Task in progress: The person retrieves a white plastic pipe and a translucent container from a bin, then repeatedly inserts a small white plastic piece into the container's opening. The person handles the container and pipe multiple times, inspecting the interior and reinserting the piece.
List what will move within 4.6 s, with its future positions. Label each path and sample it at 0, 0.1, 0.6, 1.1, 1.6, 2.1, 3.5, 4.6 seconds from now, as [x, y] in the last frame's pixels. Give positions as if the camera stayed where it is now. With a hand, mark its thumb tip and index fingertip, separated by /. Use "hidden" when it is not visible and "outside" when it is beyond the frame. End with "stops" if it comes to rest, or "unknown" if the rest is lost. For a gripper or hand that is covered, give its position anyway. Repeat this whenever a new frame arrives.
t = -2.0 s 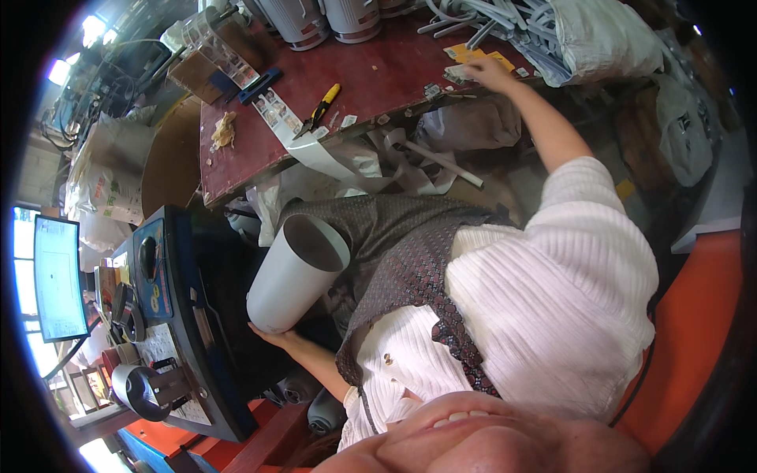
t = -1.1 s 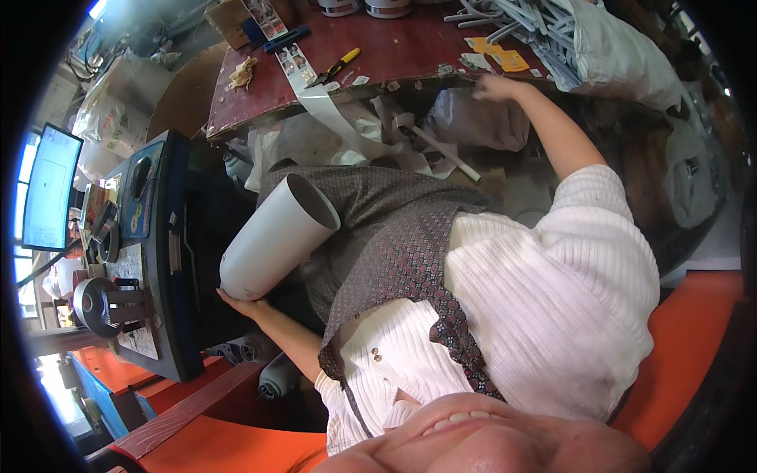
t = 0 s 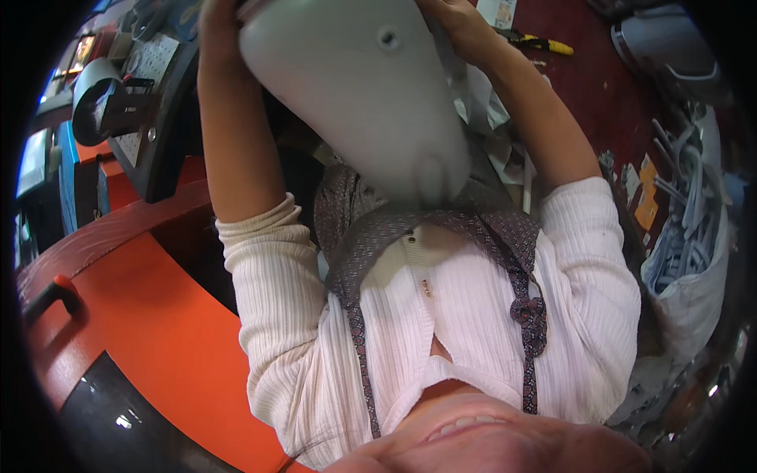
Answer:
gray plastic thermos shell: [361, 95] [379, 95] [274, 100] [327, 149] [327, 182] [315, 190] [283, 181] [364, 134]
gray U-shaped carry handle: hidden hidden hidden hidden [401, 92] [335, 86] [324, 117] [241, 146]
left hand: [205, 4]/outside outside [138, 100]/[145, 86] [252, 111]/[248, 114] [346, 203]/[308, 227] [326, 220]/[288, 250] [292, 188]/[263, 220] [247, 150]/[244, 127]
right hand: outside/[383, 0] [431, 8]/[401, 21] [692, 139]/[697, 133] unknown

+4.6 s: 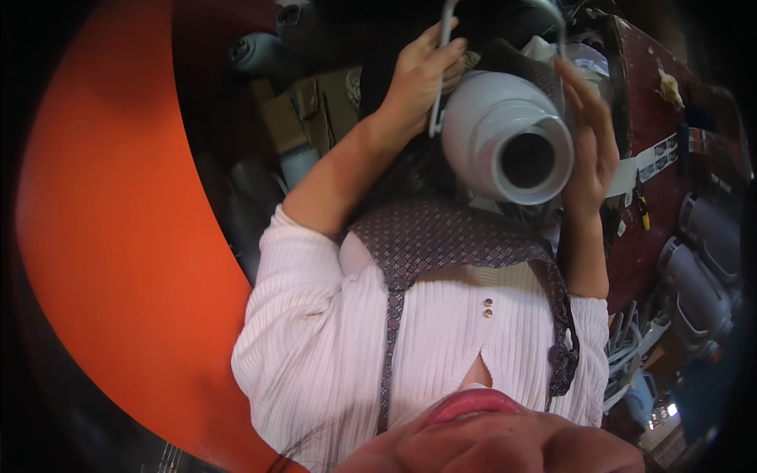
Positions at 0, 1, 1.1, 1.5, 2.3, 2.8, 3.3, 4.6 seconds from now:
gray plastic thermos shell: [503, 134] [624, 181] [613, 185] [688, 213] [684, 267] [692, 260] stops
gray plastic thermos shell: hidden hidden hidden hidden [265, 192] [312, 167] [334, 27] [530, 97]
gray U-shaped carry handle: [447, 30] [677, 32] hidden hidden hidden hidden hidden [712, 246]
left hand: [463, 45]/[460, 19] outside outside [511, 188]/[552, 164] [281, 210]/[267, 209] [332, 179]/[325, 175] outside outside/[529, 7]
right hand: [584, 132]/[569, 77] [556, 165]/[642, 151] [610, 160]/[674, 142] [705, 289]/[729, 302] [665, 233]/[678, 234] [572, 159]/[571, 148] [652, 141]/[656, 129] [652, 168]/[656, 165]

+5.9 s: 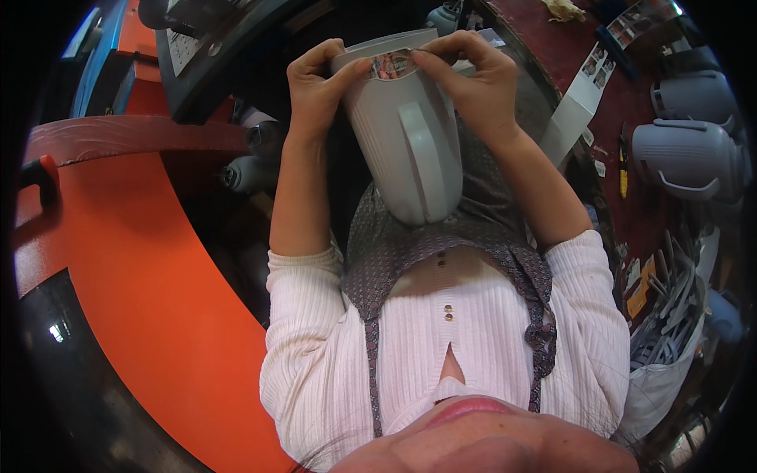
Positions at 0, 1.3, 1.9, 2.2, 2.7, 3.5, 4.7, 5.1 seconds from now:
gray plastic thermos shell: [405, 132] [455, 153] [443, 184] [463, 186] [463, 185] [452, 161] [357, 138] [401, 136]
yellow and black utility knife: [623, 171] [601, 122] [510, 149] [508, 158] [504, 161] [526, 184] [660, 139] [660, 139]
left hand: [366, 65]/[344, 76] [463, 186]/[484, 117] [449, 230]/[512, 82] [479, 217]/[533, 100] [481, 209]/[528, 105] [459, 187]/[433, 166] [349, 152]/[319, 165] [406, 158]/[375, 155]
right hand: [425, 56]/[426, 46] [605, 140]/[594, 129] [541, 158]/[511, 131] [527, 162]/[539, 154] [510, 157]/[512, 147] [542, 185]/[530, 194] [523, 27]/[520, 19] [510, 85]/[514, 86]

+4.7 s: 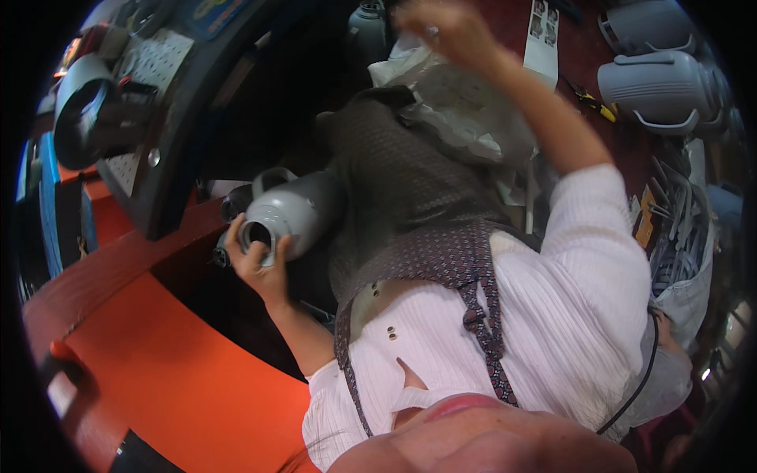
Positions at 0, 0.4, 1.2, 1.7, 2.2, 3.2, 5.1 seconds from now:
gray plastic thermos shell: [290, 215] [329, 194] [404, 206] [405, 195] [414, 170] [432, 185] [435, 190]
small white plastic piece: hidden hidden [439, 116] [404, 178] hidden hidden hidden
left hand: [288, 233]/[268, 252] [341, 213]/[312, 223] [443, 222]/[334, 145] [437, 200]/[338, 135] [447, 179]/[359, 103] [461, 187]/[380, 127] [468, 231]/[461, 229]
right hand: [411, 31]/[404, 25] [431, 77]/[436, 75] [445, 144]/[421, 111] [438, 189]/[424, 187] [431, 159]/[415, 159] [453, 184]/[447, 183] [492, 204]/[483, 206]

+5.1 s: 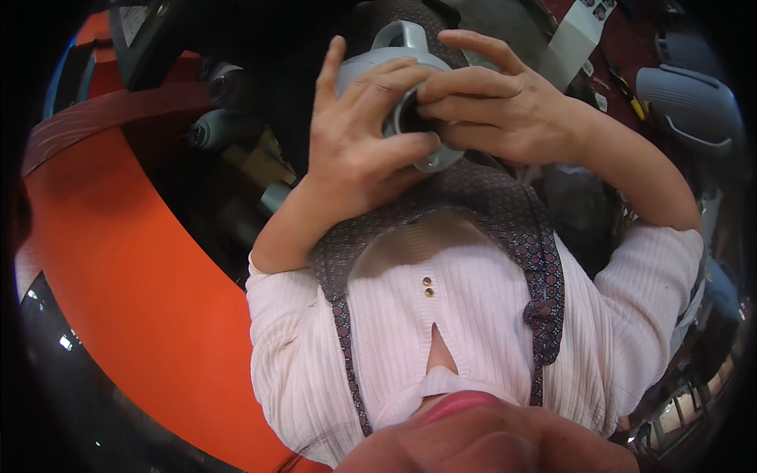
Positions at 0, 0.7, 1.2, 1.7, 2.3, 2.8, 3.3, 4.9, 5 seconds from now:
gray plastic thermos shell: [396, 95] [411, 100] [405, 79] [264, 74] hidden hidden hidden hidden hidden
gray plastic thermos shell: hidden hidden hidden hidden hidden [59, 162] [73, 157] [279, 52] [258, 65]
left hand: [426, 158]/[414, 146] [438, 162]/[416, 146] [435, 125]/[431, 108] [127, 63]/[150, 72] unknown
right hand: [462, 131]/[449, 129] [467, 159]/[457, 156] [467, 97]/[451, 92] [433, 100]/[381, 56] unknown

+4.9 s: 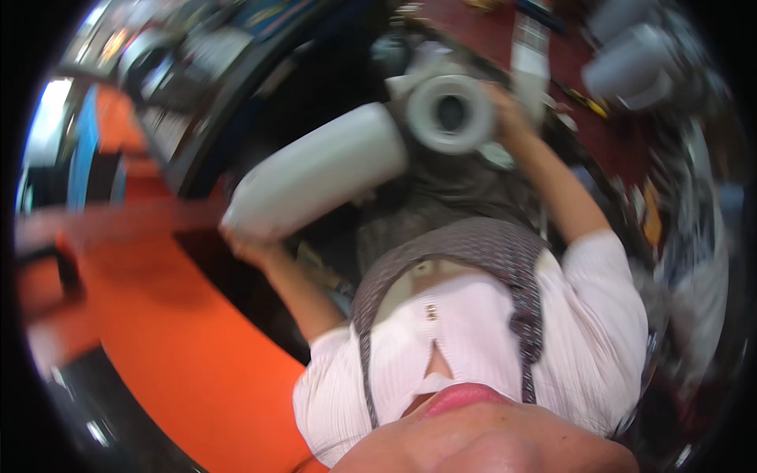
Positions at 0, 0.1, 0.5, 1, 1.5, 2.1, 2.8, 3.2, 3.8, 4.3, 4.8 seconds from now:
gray plastic thermos shell: [317, 171] [301, 186] [329, 174] [362, 153] [347, 156] [304, 164] [388, 140] [390, 166] [400, 173] [372, 185] [374, 108]
gray U-shaped carry handle: hidden hidden hidden hidden hidden hidden [495, 144] [410, 71] [305, 144] [335, 66] [227, 58]
gray thermos base with chrome band: [451, 115] [449, 117] [470, 126] [449, 102] [492, 92] [383, 145] hidden hidden hidden hidden hidden
left hand: [224, 229]/[230, 216] [219, 246]/[222, 230] [234, 234]/[243, 216] [264, 204]/[282, 178] [212, 219]/[222, 191] [225, 164]/[214, 157] [377, 146]/[345, 147] [415, 191]/[367, 206] [318, 152]/[326, 141] [331, 149]/[307, 131] [246, 144]/[229, 115]
right hand: [491, 83]/[475, 91] [481, 86]/[460, 94] [463, 169]/[467, 123] [449, 152]/[469, 85] [476, 102]/[468, 81] [680, 163]/[690, 153] [519, 149]/[524, 166] [406, 69]/[416, 110] [371, 107]/[366, 112] [388, 162]/[366, 161] [407, 187]/[409, 173]

